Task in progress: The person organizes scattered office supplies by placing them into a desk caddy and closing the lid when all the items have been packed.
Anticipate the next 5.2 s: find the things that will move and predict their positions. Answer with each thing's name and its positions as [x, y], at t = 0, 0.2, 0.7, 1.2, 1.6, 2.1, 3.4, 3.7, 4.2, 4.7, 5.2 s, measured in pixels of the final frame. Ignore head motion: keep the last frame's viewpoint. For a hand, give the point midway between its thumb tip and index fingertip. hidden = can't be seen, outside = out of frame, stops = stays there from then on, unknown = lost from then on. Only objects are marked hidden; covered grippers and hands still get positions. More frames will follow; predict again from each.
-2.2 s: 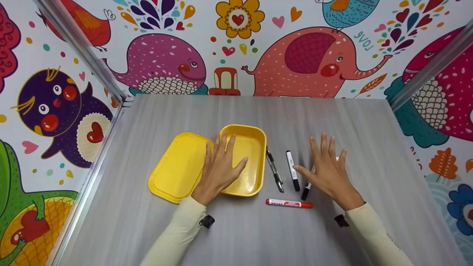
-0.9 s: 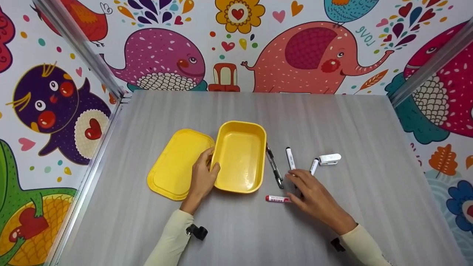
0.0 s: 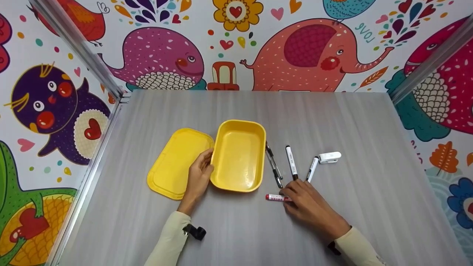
red-capped white marker: [287, 199] [287, 199] [287, 197] [285, 190] [286, 187] [279, 179] [251, 163] [246, 161] [235, 161] [226, 163] [223, 166]
right hand: [282, 201] [284, 201] [286, 200] [285, 194] [282, 189] [276, 179] [250, 164] [243, 163] [233, 164] [225, 166] [223, 168]

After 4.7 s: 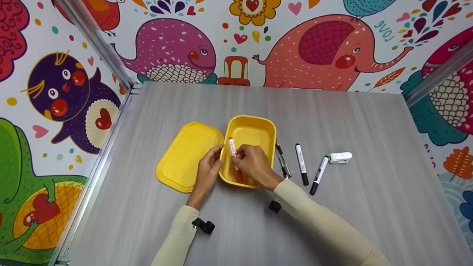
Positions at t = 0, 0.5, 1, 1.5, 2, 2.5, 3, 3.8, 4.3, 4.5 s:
right hand: [234, 161] [232, 164] [231, 163] [238, 158] [248, 153] [263, 154] [282, 156] [300, 161] stops

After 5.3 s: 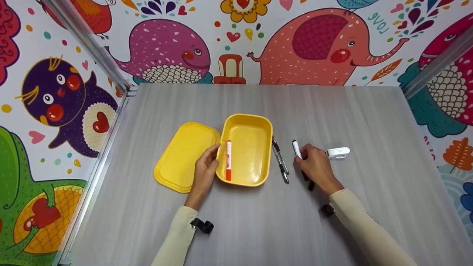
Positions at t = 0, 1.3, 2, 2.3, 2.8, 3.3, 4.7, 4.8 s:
black-capped white marker: [300, 160] [285, 155] [272, 153] [267, 154] [258, 154] [246, 155] [234, 161] [234, 161]
right hand: [298, 159] [283, 154] [270, 152] [264, 152] [255, 152] [243, 153] [232, 162] [232, 162]

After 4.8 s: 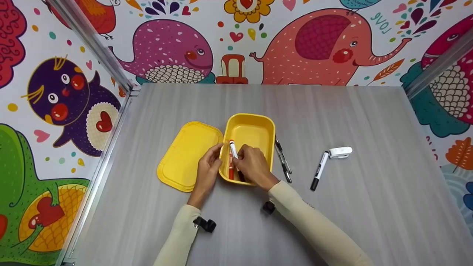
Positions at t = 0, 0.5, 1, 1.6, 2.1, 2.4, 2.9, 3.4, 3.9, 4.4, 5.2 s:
black-capped white marker: [236, 160] [238, 161] [251, 159] [260, 158] stops
black-capped white marker: [319, 171] [319, 171] [319, 171] [319, 171] [319, 171] [319, 171] [319, 171] [324, 170] [322, 170] [318, 167] [297, 155]
right hand: [235, 161] [238, 164] [246, 160] [270, 153] [290, 154] [300, 157] [317, 163] [321, 164] [322, 165] [319, 162] [296, 149]

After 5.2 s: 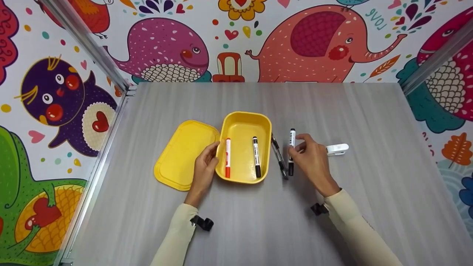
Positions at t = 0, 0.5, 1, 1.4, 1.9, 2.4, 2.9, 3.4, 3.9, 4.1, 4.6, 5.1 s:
black-capped white marker: [292, 152] [270, 147] [251, 150] [244, 153] [240, 156] [238, 158] [232, 158] stops
right hand: [292, 146] [270, 140] [250, 144] [243, 146] [238, 151] [236, 155] [248, 150] [266, 146] [273, 150] [276, 153] stops

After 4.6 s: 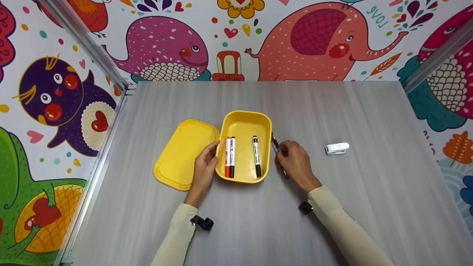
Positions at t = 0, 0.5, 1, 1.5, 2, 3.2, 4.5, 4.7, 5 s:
black and clear pen: [280, 151] [280, 150] [282, 150] [285, 150] [287, 150] [264, 144] [237, 154] stops
right hand: [278, 153] [279, 153] [281, 154] [286, 156] [289, 157] [265, 151] [237, 159] stops

